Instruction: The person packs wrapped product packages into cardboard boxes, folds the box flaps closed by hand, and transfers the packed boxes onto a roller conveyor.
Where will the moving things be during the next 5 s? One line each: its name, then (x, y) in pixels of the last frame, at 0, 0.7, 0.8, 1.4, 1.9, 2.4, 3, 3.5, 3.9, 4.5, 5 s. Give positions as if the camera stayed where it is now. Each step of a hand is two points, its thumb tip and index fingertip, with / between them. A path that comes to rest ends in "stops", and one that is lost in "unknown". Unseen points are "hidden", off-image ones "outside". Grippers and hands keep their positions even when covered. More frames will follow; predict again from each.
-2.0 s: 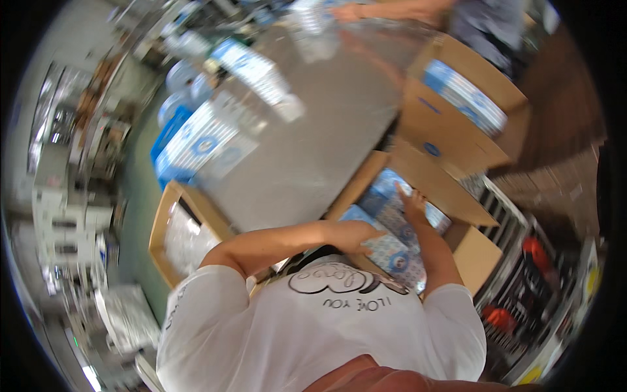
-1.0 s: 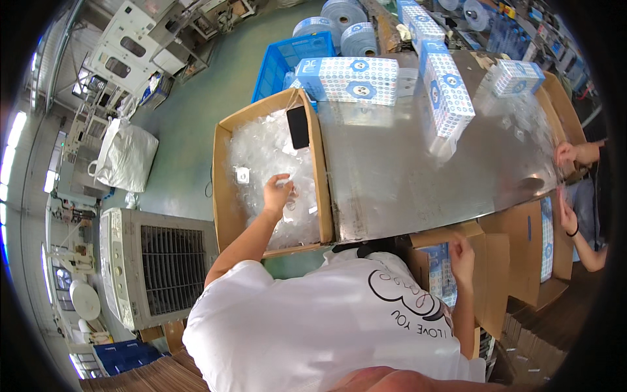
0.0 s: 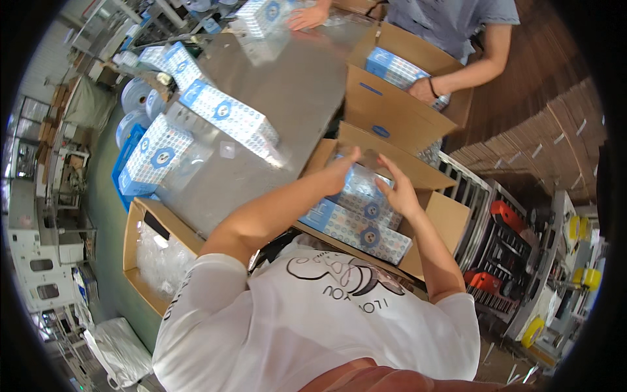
brown cardboard box: (377, 206) (377, 206) (377, 206) (377, 206) (377, 206) (377, 206) (377, 206) (377, 206) (377, 206) (376, 206) (413, 217)
blue and white tissue pack: hidden (103, 98) (103, 98) (103, 98) (103, 98) (147, 143) (155, 170) (180, 179) (365, 202) (354, 230) (354, 230)
blue and white tissue pack: hidden hidden hidden (94, 106) (94, 106) (94, 106) (171, 97) (226, 118) (342, 117) (382, 177) (424, 191)
small clear plastic packet: (227, 150) (246, 158) (285, 174) hidden hidden hidden hidden hidden hidden hidden hidden
left hand: (356, 146)/(359, 154) (257, 167)/(244, 151) (294, 188)/(286, 162) (209, 163)/(196, 157) (217, 163)/(205, 150) (217, 196)/(198, 173) (244, 180)/(240, 144) (250, 183)/(247, 144) (366, 205)/(395, 185) (341, 173)/(343, 149) (359, 155)/(352, 154)
right hand: (381, 183)/(382, 158) (285, 189)/(274, 172) (294, 182)/(289, 167) (377, 205)/(378, 189) (246, 126)/(241, 117) (280, 135)/(258, 106) (238, 98)/(228, 72) (280, 125)/(262, 79) (413, 177)/(423, 108) (420, 216)/(432, 204) (464, 260)/(469, 260)

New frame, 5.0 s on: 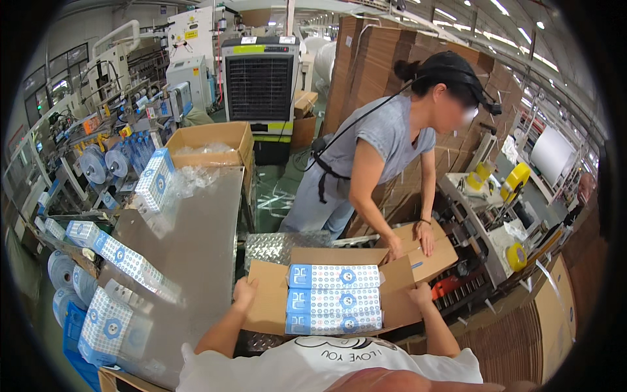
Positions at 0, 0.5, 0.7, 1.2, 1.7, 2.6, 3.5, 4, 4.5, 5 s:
brown cardboard box: (333, 294) (348, 288) (353, 289) (357, 285) (408, 252) (464, 243) (464, 243) hidden hidden hidden
brown cardboard box: hidden (549, 311) (549, 311) (549, 311) (549, 311) (549, 311) (546, 326) (440, 255) (321, 273) (341, 275)
left hand: (265, 280)/(260, 283) (310, 301)/(316, 288) (316, 300)/(313, 282) (303, 285)/(294, 269) (356, 271)/(338, 262) (258, 286)/(254, 269) (246, 285)/(246, 275) (341, 261)/(331, 256) (258, 248)/(218, 236) (317, 274)/(301, 243)
right hand: (401, 287)/(406, 284) (366, 314)/(355, 284) (362, 282)/(363, 252) (375, 284)/(376, 272) (389, 254)/(388, 242) (477, 301)/(476, 292) (520, 318)/(523, 303) (526, 239)/(543, 213) (393, 257)/(398, 259) (388, 271)/(393, 265)

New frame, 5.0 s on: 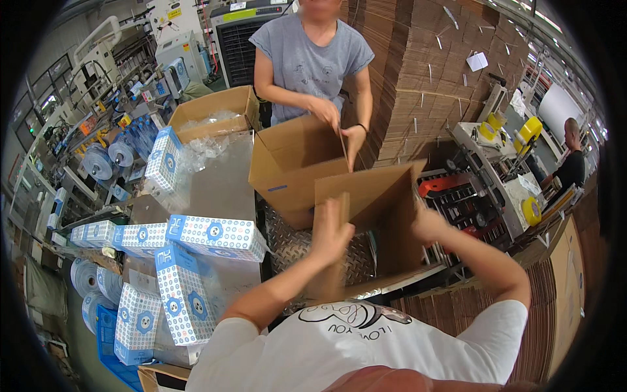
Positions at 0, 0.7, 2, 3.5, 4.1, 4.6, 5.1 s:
brown cardboard box: (370, 230) (351, 233) (372, 240) (294, 261) stops
blue and white tissue pack: (183, 292) (183, 292) (183, 292) (194, 307) (191, 301) (202, 289) (326, 283)
blue and white tissue pack: hidden hidden hidden (85, 250) (128, 240) (196, 237) (302, 250)
left hand: (346, 230)/(328, 200) (338, 240)/(328, 223) (330, 241)/(309, 228) (213, 316)/(203, 287) (208, 308)/(187, 284) (217, 297)/(196, 274) (329, 295)/(332, 270)
right hand: (414, 225)/(419, 218) (369, 203)/(372, 172) (350, 277)/(339, 270) (155, 279)/(147, 272) (161, 234)/(141, 226) (211, 231)/(185, 201) (330, 253)/(300, 226)

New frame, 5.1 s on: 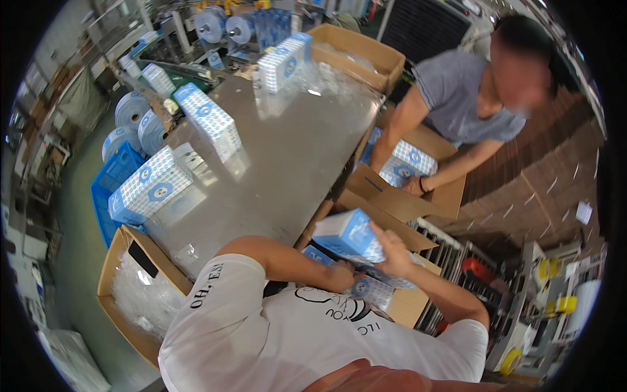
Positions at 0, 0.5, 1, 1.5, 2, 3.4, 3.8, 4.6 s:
blue and white tissue pack: (348, 279) (319, 278) hidden hidden hidden hidden hidden hidden
blue and white tissue pack: (361, 245) (344, 263) (344, 263) (344, 263) (344, 263) hidden hidden hidden
blue and white tissue pack: (208, 120) (208, 120) (225, 169) (244, 217) (267, 228) hidden hidden (348, 294)
blue and white tissue pack: (159, 80) (159, 80) (159, 80) (242, 123) (285, 172) hidden (350, 255) (350, 255)
small clear plastic packet: hidden hidden hidden hidden hidden (187, 253) (260, 239) (363, 246)
small clear plastic packet: hidden hidden hidden hidden hidden hidden (191, 300) (331, 242)
left hand: (341, 289)/(360, 271) (302, 248)/(292, 259) (233, 207)/(226, 179) (246, 227)/(248, 199) (258, 234)/(258, 202) (179, 297)/(169, 290) (204, 300)/(193, 295) (320, 230)/(326, 230)
right hand: (376, 262)/(374, 222) (284, 199)/(286, 199) (261, 191)/(245, 155) (234, 137)/(231, 112) (277, 177)/(261, 136) (188, 254)/(184, 241) (262, 236)/(264, 235) (365, 241)/(363, 232)

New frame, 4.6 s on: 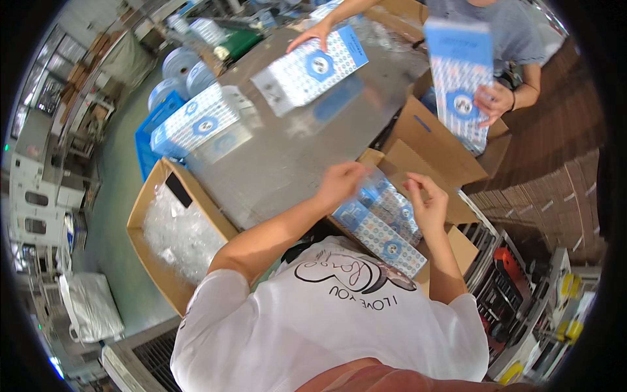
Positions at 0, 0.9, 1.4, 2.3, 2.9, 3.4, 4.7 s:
blue and white tissue pack: (209, 31) (225, 43) (260, 87) (235, 147) (205, 137) (271, 118) (403, 226)
blue and white tissue pack: hidden (149, 35) (149, 35) (149, 35) (218, 76) (268, 67) (426, 193)
left hand: (362, 169)/(368, 172) (292, 169)/(279, 152) (294, 168)/(281, 149) (239, 154)/(261, 147) (218, 164)/(236, 146) (269, 139)/(294, 129) (399, 168)/(391, 158)
right hand: (406, 185)/(406, 176) (265, 68)/(265, 49) (306, 111)/(299, 75) (292, 90)/(286, 64) (313, 101)/(304, 69) (360, 113)/(369, 64) (406, 202)/(423, 166)

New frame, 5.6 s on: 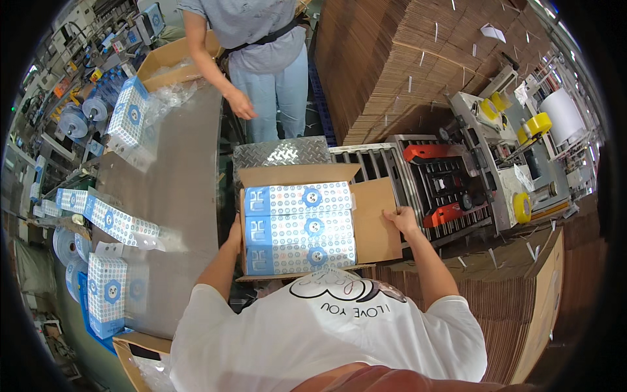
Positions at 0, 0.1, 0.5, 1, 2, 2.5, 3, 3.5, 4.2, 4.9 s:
brown cardboard box: (309, 223) (316, 221) (334, 209) (333, 212) (437, 168) (450, 170) (475, 199) (475, 199) hidden hidden
brown cardboard box: (541, 304) (541, 304) (541, 304) (541, 304) (541, 304) (541, 304) (539, 321) (530, 323) (425, 216) (347, 199)
left hand: (238, 209)/(254, 216) (238, 209)/(230, 215) (305, 229)/(298, 207) (283, 198)/(267, 184) (393, 163)/(382, 149) (408, 159)/(397, 158) (243, 222)/(236, 211) (237, 225)/(230, 214) (321, 193)/(305, 189) (244, 194)/(223, 165)
right hand: (385, 212)/(388, 216) (391, 212)/(397, 211) (348, 259)/(341, 218) (357, 222)/(364, 198) (419, 165)/(425, 151) (401, 196)/(403, 188) (528, 296)/(526, 295) (497, 300)/(510, 290) (525, 200)/(564, 176) (410, 172)/(427, 178)

